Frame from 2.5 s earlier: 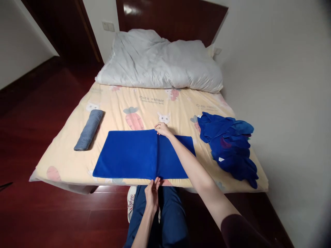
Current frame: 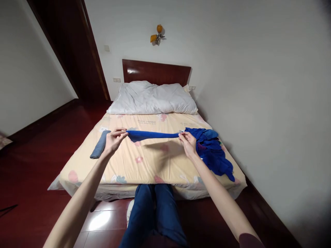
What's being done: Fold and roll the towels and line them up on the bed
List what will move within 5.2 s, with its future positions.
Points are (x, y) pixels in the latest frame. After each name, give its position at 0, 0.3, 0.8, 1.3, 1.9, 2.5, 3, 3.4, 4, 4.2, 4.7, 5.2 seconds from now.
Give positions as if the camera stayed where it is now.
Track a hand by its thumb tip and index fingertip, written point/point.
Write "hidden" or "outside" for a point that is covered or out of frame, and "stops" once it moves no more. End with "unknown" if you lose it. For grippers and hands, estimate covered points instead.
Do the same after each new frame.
blue towel: (152, 135) (150, 155) (150, 157) (151, 161) stops
left hand: (128, 133)/(127, 133) (134, 169)/(132, 171) (133, 170)/(133, 172) unknown
right hand: (179, 134)/(181, 134) (167, 166)/(170, 167) unknown

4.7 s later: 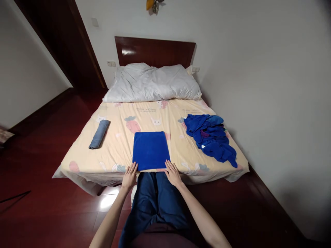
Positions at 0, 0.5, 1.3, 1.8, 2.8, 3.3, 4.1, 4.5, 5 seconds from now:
left hand: (134, 174)/(138, 164) (135, 170)/(141, 165) (136, 161)/(138, 160) (135, 159)/(136, 160) (134, 159)/(135, 162) (134, 158)/(134, 161) (132, 165)/(133, 161) (135, 166)/(140, 158) (133, 161)/(136, 156)
right hand: (166, 170)/(164, 162) (169, 167)/(164, 161) (170, 162)/(167, 159) (168, 158)/(167, 157) (168, 155)/(172, 161) (167, 154)/(169, 160) (176, 158)/(174, 153) (167, 162)/(163, 155) (169, 160)/(166, 153)

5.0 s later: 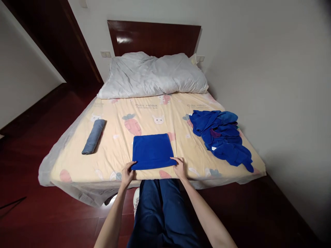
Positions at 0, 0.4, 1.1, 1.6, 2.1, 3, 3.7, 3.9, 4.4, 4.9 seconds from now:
left hand: (133, 168)/(136, 162) (134, 166)/(136, 162) (132, 164)/(133, 164) (131, 163)/(132, 165) (132, 163)/(130, 161) (136, 164)/(137, 156) (132, 162)/(135, 155) (132, 161)/(135, 155) (132, 158)/(131, 155) (132, 160)/(129, 157)
right hand: (175, 164)/(171, 157) (175, 163)/(172, 158) (174, 159)/(173, 161) (175, 159)/(174, 162) (179, 158)/(176, 160) (172, 163)/(170, 154) (175, 163)/(170, 156) (175, 162)/(171, 155) (174, 160)/(174, 156) (174, 159)/(175, 157)

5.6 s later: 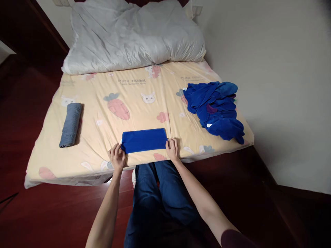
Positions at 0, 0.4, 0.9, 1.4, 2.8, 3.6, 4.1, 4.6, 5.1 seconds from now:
blue towel: (144, 140) (144, 140) (144, 140) (144, 140) (143, 146) (139, 153) (142, 152) (145, 150) (123, 147)
left hand: (123, 150)/(122, 144) (124, 151)/(125, 143) (128, 152)/(126, 143) (123, 152)/(125, 144) (122, 149)/(122, 145) (130, 151)/(130, 142) (130, 157)/(124, 150) (133, 142)/(132, 145) (124, 134)/(122, 132)
right hand: (168, 141)/(167, 140) (168, 143)/(163, 140) (164, 147)/(164, 139) (168, 146)/(164, 139) (167, 143)/(167, 141) (151, 143)/(147, 137) (160, 143)/(157, 135) (161, 146)/(155, 140) (140, 151)/(139, 146)

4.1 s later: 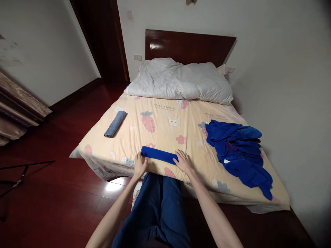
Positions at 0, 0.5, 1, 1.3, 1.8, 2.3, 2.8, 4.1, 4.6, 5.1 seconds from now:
blue towel: (160, 155) (162, 155) (154, 143) (126, 127) (117, 126) (121, 123) (125, 123) (121, 124) stops
blue towel: hidden hidden hidden hidden hidden hidden hidden (225, 129) (228, 127) (196, 156)
left hand: (148, 158)/(145, 151) (154, 147)/(152, 150) (154, 136)/(151, 135) (130, 126)/(127, 124) (119, 123)/(116, 122) (121, 120)/(106, 109) (135, 131)/(139, 126) unknown
right hand: (174, 158)/(174, 151) (175, 161)/(171, 154) (157, 156)/(158, 152) (129, 144)/(132, 139) (115, 137)/(120, 134) (118, 139)/(129, 128) (140, 157)/(142, 146) (212, 140)/(215, 136) (218, 136)/(220, 131) (181, 193)/(178, 194)

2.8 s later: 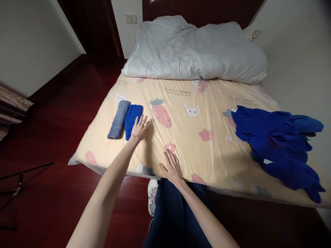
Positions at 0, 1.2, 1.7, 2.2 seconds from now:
blue towel: (133, 121) (126, 120) stops
blue towel: hidden (277, 123) (283, 120) (247, 167)
right hand: (160, 165)/(161, 151) (255, 139)/(257, 132) (264, 133)/(265, 126) (229, 219)/(222, 217)

